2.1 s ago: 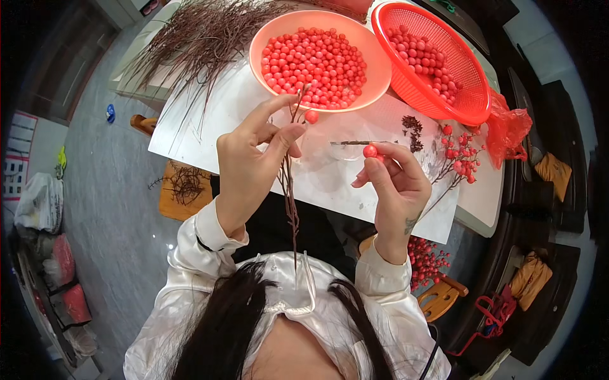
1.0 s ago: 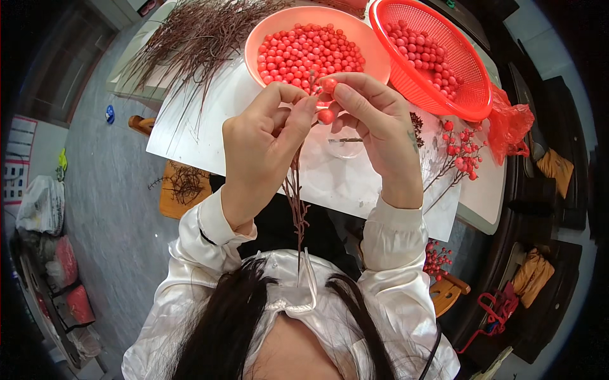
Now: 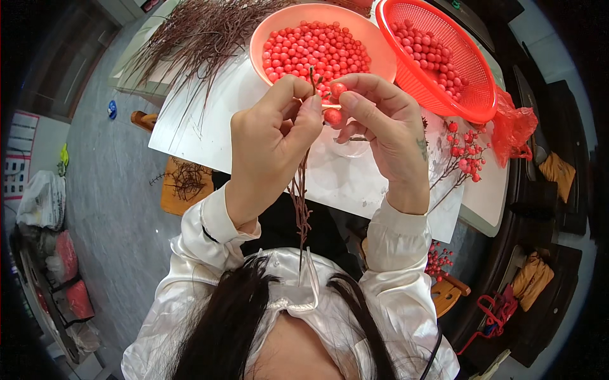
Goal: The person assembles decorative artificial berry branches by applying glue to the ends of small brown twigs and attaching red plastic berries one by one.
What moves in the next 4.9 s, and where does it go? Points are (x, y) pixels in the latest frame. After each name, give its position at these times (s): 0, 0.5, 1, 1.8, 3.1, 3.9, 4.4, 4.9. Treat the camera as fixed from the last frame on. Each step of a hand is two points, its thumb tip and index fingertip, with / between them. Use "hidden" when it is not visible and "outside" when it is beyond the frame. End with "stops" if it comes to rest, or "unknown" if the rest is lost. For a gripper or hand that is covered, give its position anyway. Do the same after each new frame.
brown twig branch: (302, 171) (303, 172) (305, 173) (306, 173) (285, 172) (292, 174) stops
left hand: (312, 102)/(311, 109) (312, 103)/(311, 108) (314, 102)/(313, 107) (314, 103)/(312, 107) (313, 84)/(314, 74) (329, 90)/(331, 86) (333, 95)/(336, 88) (332, 95)/(334, 90)
right hand: (349, 94)/(337, 82) (347, 97)/(335, 84) (344, 98)/(333, 87) (346, 99)/(332, 88) (363, 83)/(353, 70) (364, 77)/(350, 64) (362, 79)/(349, 67) (351, 87)/(342, 73)

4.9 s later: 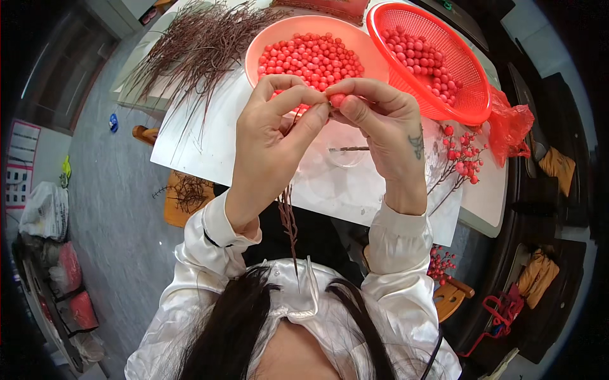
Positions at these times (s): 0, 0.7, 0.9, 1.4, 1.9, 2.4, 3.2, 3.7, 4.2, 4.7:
brown twig branch: (286, 190) (277, 171) (273, 163) (340, 145) (325, 146) (309, 149) (312, 149) (310, 147) (307, 145) (295, 144)
red plastic berry: hidden (293, 92) (279, 69) (382, 46) (358, 48) (334, 53) (339, 56) (335, 54) (332, 52) (304, 48)
red plastic berry: (338, 100) (285, 75) (258, 53) (379, 21) (346, 24) (316, 32) (319, 35) (315, 34) (310, 32) (269, 37)
left hand: (324, 109)/(326, 103) (278, 90)/(284, 91) (261, 83)/(259, 70) (232, 129)/(230, 132) (276, 133)/(268, 135) (263, 129)/(253, 132) (248, 124)/(239, 129) (235, 108)/(223, 137) (249, 116)/(258, 139) (299, 136)/(293, 132)
right hand: (342, 99)/(332, 86) (290, 204)/(283, 193) (278, 196)/(272, 200) (332, 168)/(319, 169) (320, 175)/(309, 176) (305, 181)/(296, 181) (308, 180)/(299, 180) unknown

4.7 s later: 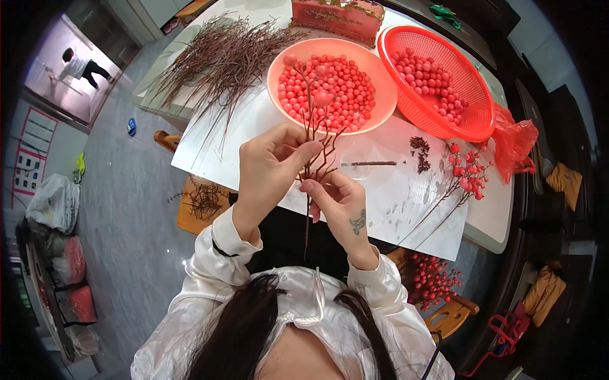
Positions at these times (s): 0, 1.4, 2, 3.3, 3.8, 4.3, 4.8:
brown twig branch: (310, 157) (316, 173) (307, 173) (266, 160) (296, 172) (315, 176) (332, 176)
thin glue brush: (369, 163) (369, 163) (369, 163) (369, 163) (369, 163) (380, 165) (400, 169)
red plastic berry: (321, 71) (351, 98) (347, 101) (264, 88) (332, 96) (355, 110) (374, 122)
red plastic berry: (290, 60) (332, 78) (329, 79) (255, 75) (323, 98) hidden hidden
left hand: (314, 149)/(309, 146) (308, 184)/(308, 173) (296, 168)/(290, 171) (266, 156)/(264, 153) (298, 156)/(303, 155) (327, 159)/(325, 163) (349, 160)/(341, 165)
right hand: (307, 185)/(305, 182) (328, 157)/(324, 157) (325, 160)/(322, 152) (266, 219)/(267, 202) (395, 167)/(410, 157) (399, 168)/(394, 167) (430, 178)/(419, 174)

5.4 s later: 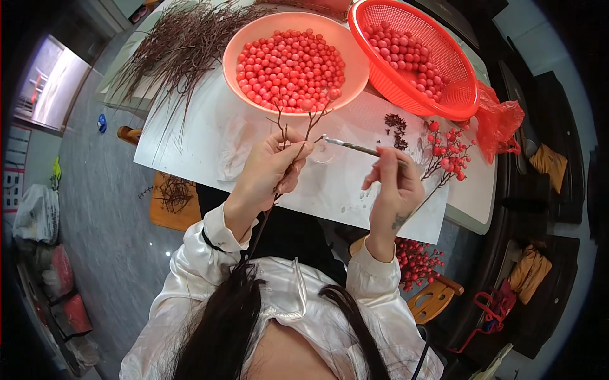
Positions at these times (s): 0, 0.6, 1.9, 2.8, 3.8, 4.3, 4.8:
brown twig branch: (292, 161) (275, 154) (275, 144) (291, 156) (296, 154) (291, 167) (297, 179)
thin glue brush: (362, 149) (341, 151) stops
red plastic berry: (334, 93) (314, 78) (305, 63) (335, 82) (335, 84) (321, 82) (338, 78)
red plastic berry: hidden hidden hidden (334, 62) (330, 67) (303, 68) (311, 58)
red plastic berry: hidden hidden hidden (340, 144) (333, 144) (310, 118) (307, 109)
red plastic berry: hidden hidden hidden (359, 139) (348, 140) (328, 164) (351, 154)
left hand: (308, 144)/(301, 146) (287, 134)/(289, 138) (288, 125)/(294, 124) (308, 150)/(305, 150) (311, 150)/(306, 153) (305, 147)/(304, 150) (280, 165)/(280, 159)
right hand: (388, 153)/(380, 150) (400, 112)/(402, 103) (319, 67)/(327, 64) (350, 141)/(332, 133) (344, 141)/(326, 135) (316, 167)/(315, 153) (339, 151)/(332, 150)

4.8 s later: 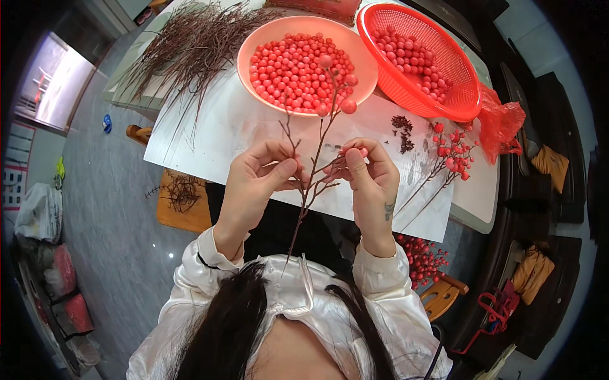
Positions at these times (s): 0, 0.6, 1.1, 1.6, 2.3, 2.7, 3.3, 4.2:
brown twig branch: (311, 176) (319, 177) (287, 187) (275, 183) (245, 168) (266, 145) (305, 148) (312, 147)
thin glue brush: (337, 146) (337, 146) (337, 146) (337, 146) (337, 146) (337, 146) (363, 153) (388, 150)
red plastic berry: (350, 80) (339, 77) (277, 98) (256, 91) (218, 55) (302, 29) (350, 73) (358, 81)
red plastic berry: (325, 61) (315, 62) (244, 96) (225, 91) (188, 60) (268, 10) (335, 54) (344, 61)
red plastic berry: (322, 109) (312, 115) (269, 138) (253, 130) (221, 100) (268, 67) (321, 93) (328, 99)
red plastic berry: (363, 152) (362, 152) (330, 163) (331, 170) (298, 180) hidden hidden hidden
left hand: (295, 162)/(295, 157) (187, 168)/(271, 209) (296, 187)/(286, 189) (286, 187)/(286, 183) (241, 156)/(261, 164) (281, 126)/(290, 137) (320, 139)/(319, 153) (324, 143)/(320, 157)
right hand: (352, 150)/(344, 149) (356, 148)/(344, 149) (318, 161)/(315, 162) (319, 168)/(316, 165) (291, 184)/(283, 178) (373, 182)/(370, 176) (381, 154)/(372, 158) (423, 159)/(405, 160)

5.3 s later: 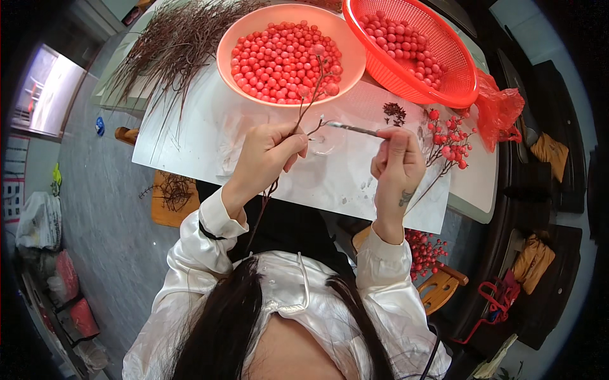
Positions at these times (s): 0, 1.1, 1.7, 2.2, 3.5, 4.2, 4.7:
brown twig branch: (288, 142) (295, 145) (296, 146) (287, 148) (258, 138) (249, 140) (256, 146)
red plastic berry: (336, 69) (346, 50) (353, 57) (294, 53) (292, 54) (277, 57) (290, 53)
red plastic berry: (319, 49) (319, 26) (332, 31) (262, 44) (267, 40) (250, 44) (260, 37)
red plastic berry: (304, 91) (307, 81) (314, 84) (274, 92) (265, 84) (252, 88) (261, 89)
red plastic berry: hidden (336, 137) (330, 142) (318, 143) (289, 141) (278, 141) (288, 152)
left hand: (302, 138)/(299, 155) (314, 140)/(323, 145) (316, 142)/(325, 141) (301, 131)/(308, 130) (284, 127)/(289, 125) (274, 127)/(280, 127) (290, 138)/(292, 136)
right hand: (400, 132)/(380, 137) (351, 132)/(325, 131) (342, 138)/(323, 132) (319, 142)/(310, 133) (313, 84)/(308, 77) (314, 84)/(311, 78) (328, 79)/(328, 70)

